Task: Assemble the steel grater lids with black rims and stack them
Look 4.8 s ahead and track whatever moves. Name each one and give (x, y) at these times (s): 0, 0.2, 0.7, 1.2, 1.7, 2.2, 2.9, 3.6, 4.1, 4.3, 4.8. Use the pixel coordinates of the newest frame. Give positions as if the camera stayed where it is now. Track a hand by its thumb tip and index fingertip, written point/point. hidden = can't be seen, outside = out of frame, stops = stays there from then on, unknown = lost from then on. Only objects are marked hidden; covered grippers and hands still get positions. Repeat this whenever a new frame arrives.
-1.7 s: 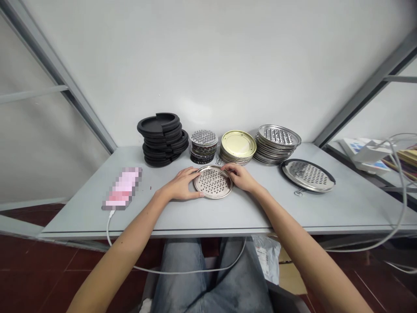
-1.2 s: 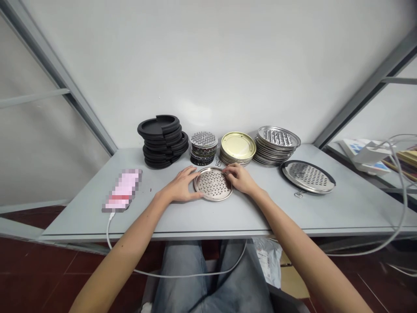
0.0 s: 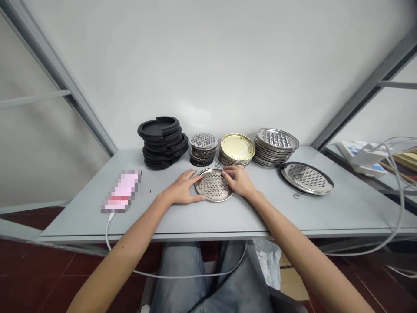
right hand: (223, 172)/(221, 178) (222, 173)/(219, 174) (218, 177)/(215, 172) (216, 179)/(215, 172) (216, 179)/(215, 172) (217, 176)/(214, 174) (217, 175)/(213, 174) (217, 173)/(215, 179) (220, 172)/(215, 174) (223, 168)/(219, 166) (224, 168)/(222, 165)

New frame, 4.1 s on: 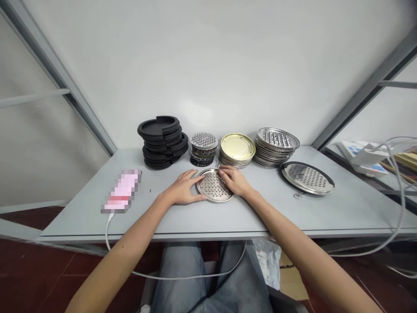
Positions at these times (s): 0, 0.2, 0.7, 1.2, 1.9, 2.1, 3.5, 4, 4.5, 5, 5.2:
left hand: (206, 199)/(205, 176) (206, 199)/(204, 169) (206, 200)/(199, 161) (204, 195)/(195, 157) (201, 193)/(201, 169) (202, 194)/(201, 170) (202, 192)/(200, 173) stops
right hand: (220, 171)/(216, 174) (224, 168)/(220, 166) (225, 168)/(222, 164) (225, 169)/(223, 167) (231, 166)/(228, 164) (235, 164)/(231, 162) (235, 165)/(233, 158) stops

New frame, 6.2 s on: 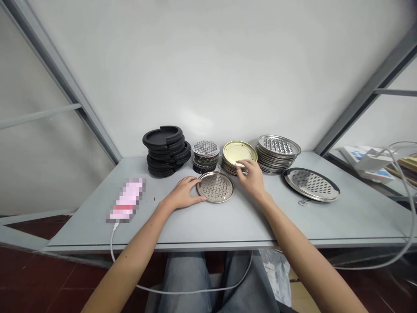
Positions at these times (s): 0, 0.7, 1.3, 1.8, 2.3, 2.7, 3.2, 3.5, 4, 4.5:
round steel base with toothed insert: (215, 187) (215, 187) (214, 186) (215, 187) (214, 186) (215, 186) (214, 186) (214, 187) (217, 198) (217, 198)
perforated steel grater lid: (279, 145) (279, 144) (275, 139) (277, 145) (274, 148) (276, 140) (272, 130) (231, 157) (215, 170) (214, 177)
left hand: (205, 199)/(203, 182) (206, 199)/(203, 181) (206, 199)/(203, 181) (206, 199)/(203, 181) (205, 198)/(203, 181) (205, 199)/(203, 176) (205, 200)/(204, 177) (205, 192)/(200, 172) (206, 191)/(193, 161) (209, 201)/(195, 163)
right hand: (239, 167)/(236, 162) (279, 151)/(278, 151) (289, 141)/(287, 140) (277, 156)/(275, 156) (280, 149)/(277, 147) (281, 148)/(278, 149) (277, 147)/(273, 146) (242, 165)/(240, 164) (237, 165)/(232, 163) (232, 167)/(228, 167)

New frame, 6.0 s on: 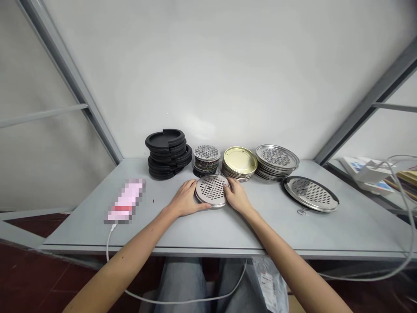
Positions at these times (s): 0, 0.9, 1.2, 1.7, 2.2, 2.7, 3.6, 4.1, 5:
left hand: (211, 208)/(203, 182) (204, 209)/(200, 181) (204, 211)/(200, 183) (205, 210)/(200, 181) (206, 211)/(201, 182) (207, 211)/(201, 183) (207, 211)/(201, 181) (206, 211)/(201, 181) (207, 199)/(205, 187)
right hand: (225, 184)/(223, 178) (221, 187)/(220, 189) (220, 187)/(220, 187) (221, 186)/(221, 183) (222, 185)/(221, 181) (222, 187)/(222, 189) (222, 187)/(222, 179) (221, 188)/(217, 181) (224, 180)/(218, 183)

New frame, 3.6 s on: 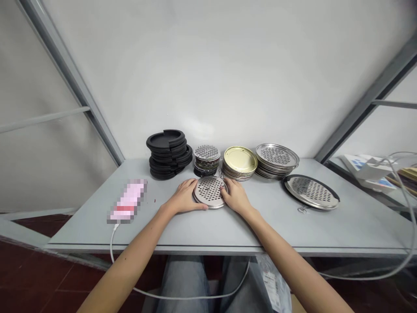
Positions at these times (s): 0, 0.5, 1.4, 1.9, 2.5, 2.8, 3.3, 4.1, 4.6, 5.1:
round steel base with toothed insert: (210, 196) (211, 196) (213, 190) (211, 185) stops
perforated steel grater lid: (210, 190) (211, 191) (213, 185) (211, 180) stops
left hand: (208, 210)/(202, 180) (207, 209)/(202, 181) (208, 198)/(206, 186) (203, 188)/(201, 182) (201, 189)/(203, 181) (201, 190)/(203, 181) (202, 189)/(203, 181) (202, 189)/(203, 181) (203, 189)/(200, 176) (200, 185)/(200, 178)

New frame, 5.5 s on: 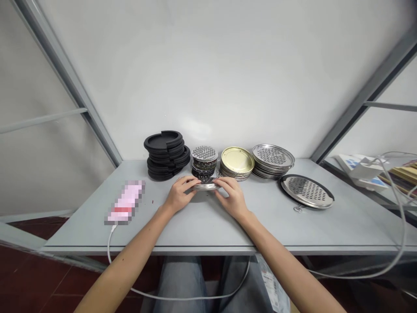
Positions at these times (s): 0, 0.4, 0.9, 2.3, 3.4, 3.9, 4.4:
left hand: (197, 188)/(202, 182) (193, 181)/(191, 168) (194, 184)/(197, 176) (198, 186)/(202, 177) (194, 183)/(196, 177) (200, 189)/(199, 184) (203, 196)/(206, 186)
right hand: (216, 189)/(212, 181) (220, 186)/(218, 178) (219, 185)/(219, 174) (218, 187)/(214, 180) (218, 189)/(215, 181) (215, 191)/(212, 180) (216, 193)/(211, 187)

